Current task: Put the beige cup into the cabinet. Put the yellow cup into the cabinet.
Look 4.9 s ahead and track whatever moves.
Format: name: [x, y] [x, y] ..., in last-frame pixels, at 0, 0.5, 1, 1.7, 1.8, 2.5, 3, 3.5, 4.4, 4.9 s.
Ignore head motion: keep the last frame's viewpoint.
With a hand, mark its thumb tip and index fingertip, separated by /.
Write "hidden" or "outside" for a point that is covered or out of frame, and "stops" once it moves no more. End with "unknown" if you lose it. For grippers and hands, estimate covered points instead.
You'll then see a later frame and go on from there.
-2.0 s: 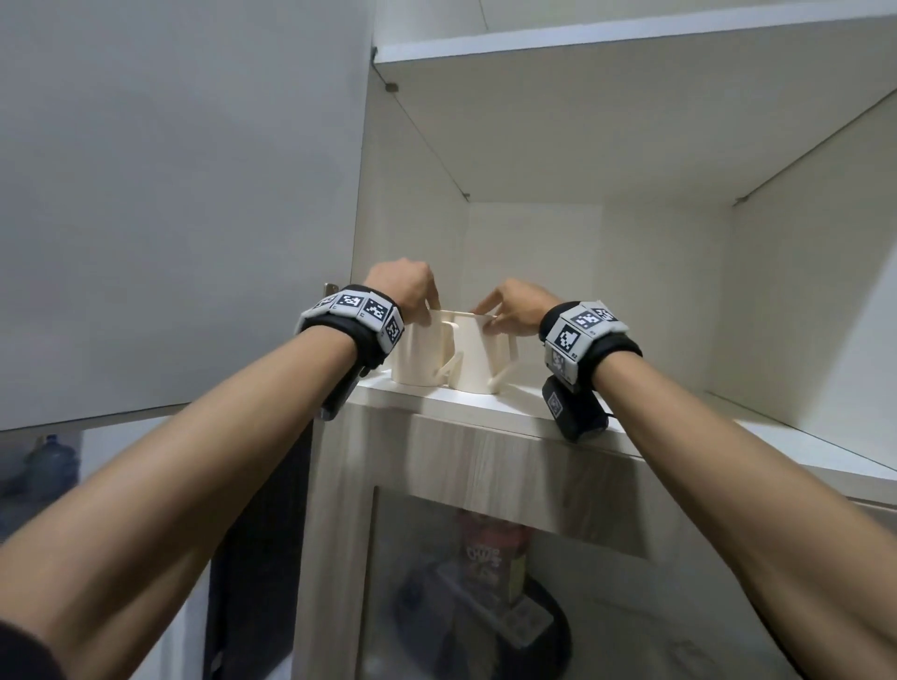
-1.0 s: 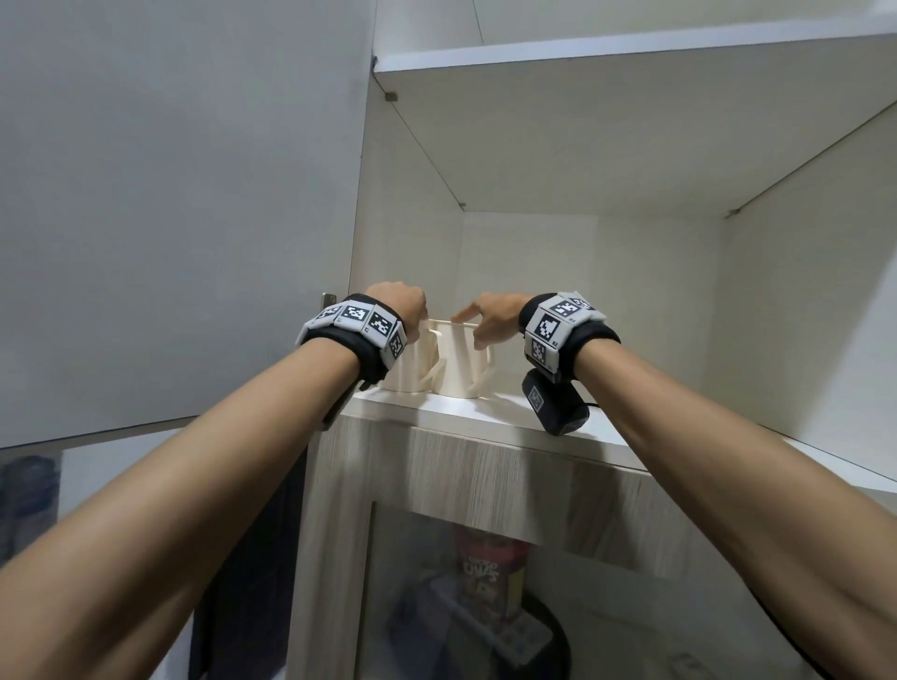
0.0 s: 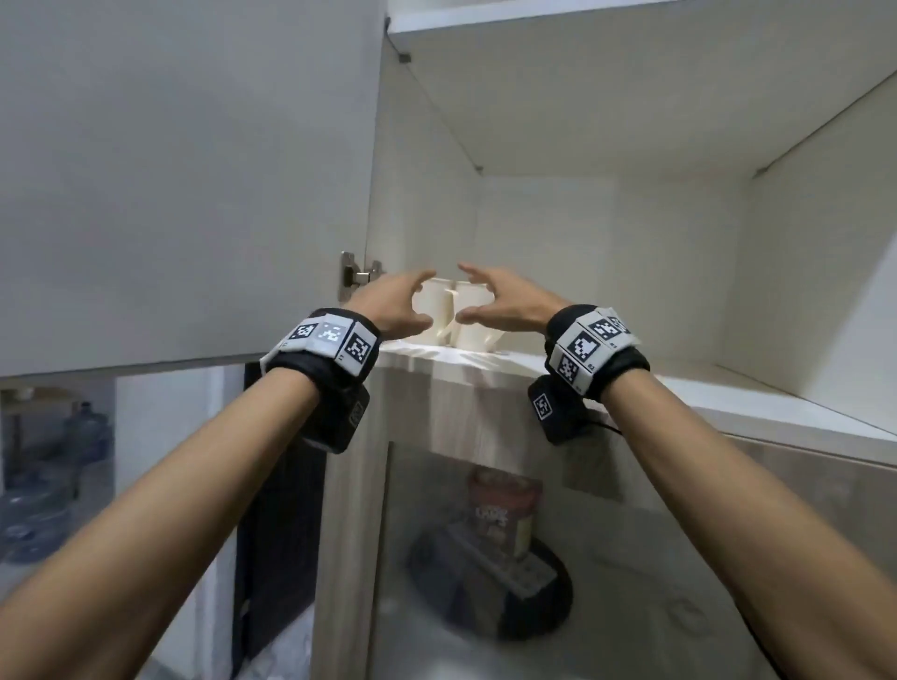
beige cup: outside outside outside outside outside outside outside [209, 610] [490, 326] [570, 345]
pale yellow ribbed cup: outside outside outside outside outside outside outside [314, 599] [598, 303] [681, 354]
left hand: [425, 320]/[431, 268] outside/[220, 676] outside outside outside outside outside [230, 607]/[212, 535] [526, 305]/[491, 267] [615, 315]/[591, 323]
right hand: [458, 318]/[462, 264] outside/[285, 620] outside outside outside outside outside/[233, 675] [296, 604]/[301, 528] [578, 272]/[574, 241] [652, 320]/[650, 326]

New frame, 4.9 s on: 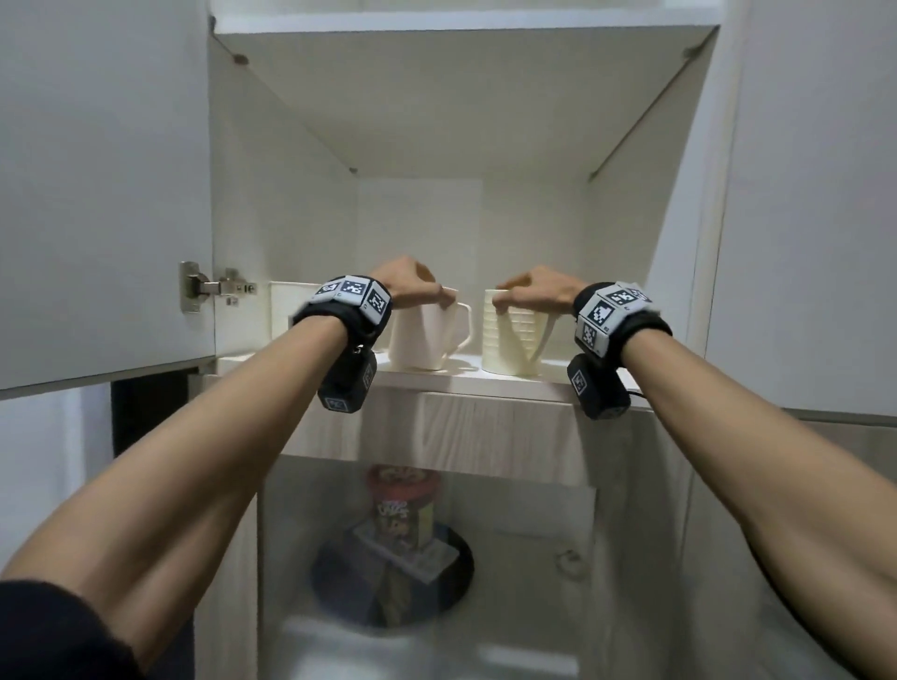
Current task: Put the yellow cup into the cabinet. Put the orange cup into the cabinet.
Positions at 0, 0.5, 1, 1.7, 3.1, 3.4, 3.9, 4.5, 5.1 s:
beige cup: [422, 332] [417, 328] [402, 322] [393, 322] [392, 307] stops
pale yellow ribbed cup: [513, 332] [503, 331] [472, 325] [443, 323] [455, 334] stops
left hand: [454, 303]/[442, 312] [421, 303]/[429, 288] [406, 298]/[416, 289] [395, 292]/[404, 282] [335, 294]/[352, 269] [261, 394]/[256, 341] outside outside outside
right hand: [489, 305]/[494, 310] [500, 307]/[490, 289] [478, 300]/[457, 287] [447, 294]/[428, 284] [402, 310]/[396, 263] [279, 392]/[293, 327] outside outside outside

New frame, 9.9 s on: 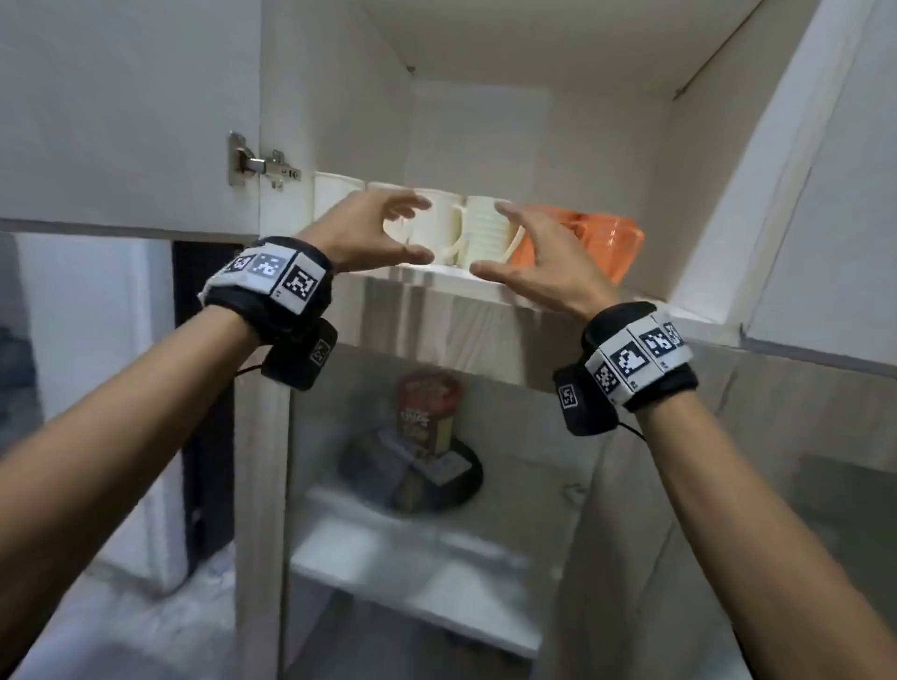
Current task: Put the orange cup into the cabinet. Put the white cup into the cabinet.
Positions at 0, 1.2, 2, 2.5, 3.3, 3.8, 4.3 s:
white cup: hidden hidden hidden hidden [116, 593] [379, 240] [385, 210]
white cup: hidden hidden outside outside [286, 586] [564, 270] [507, 221]
right hand: [473, 265]/[499, 208] outside outside outside [267, 594]/[290, 500] [537, 271]/[538, 200] [487, 222]/[477, 181]

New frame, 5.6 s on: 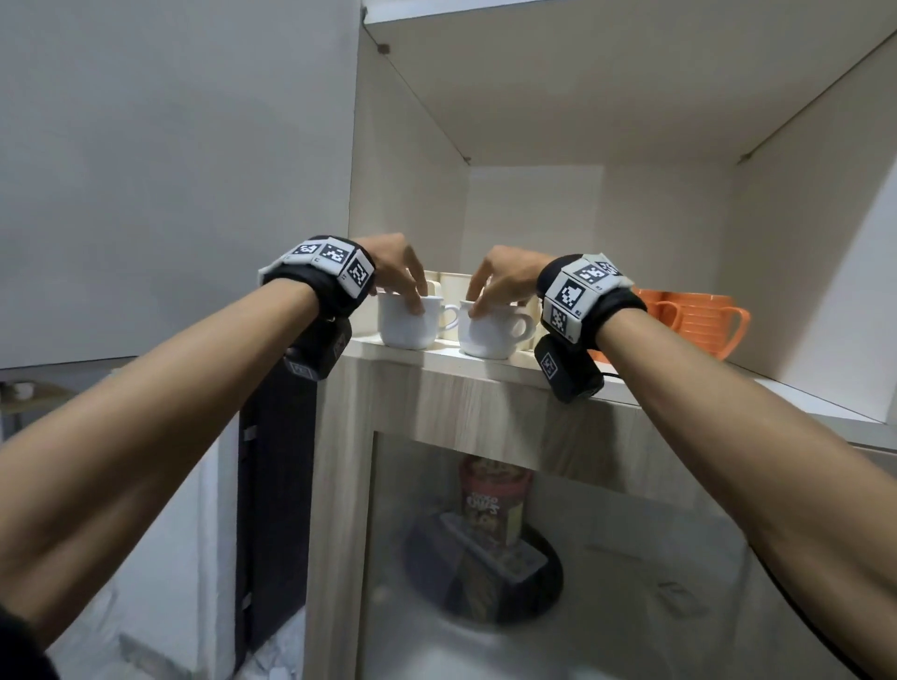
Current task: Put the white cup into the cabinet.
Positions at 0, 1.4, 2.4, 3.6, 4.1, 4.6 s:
white cup: [411, 321] [389, 317] [389, 318] [391, 316] [391, 316] hidden
white cup: [489, 329] [452, 325] [448, 324] [452, 323] [452, 323] hidden
left hand: [420, 312]/[422, 296] [383, 298]/[398, 293] [398, 297]/[402, 291] [388, 305]/[397, 270] [324, 446]/[304, 369] outside
right hand: [472, 313]/[470, 302] [460, 311]/[451, 300] [439, 311]/[464, 303] [444, 318]/[457, 278] [328, 441]/[347, 365] outside

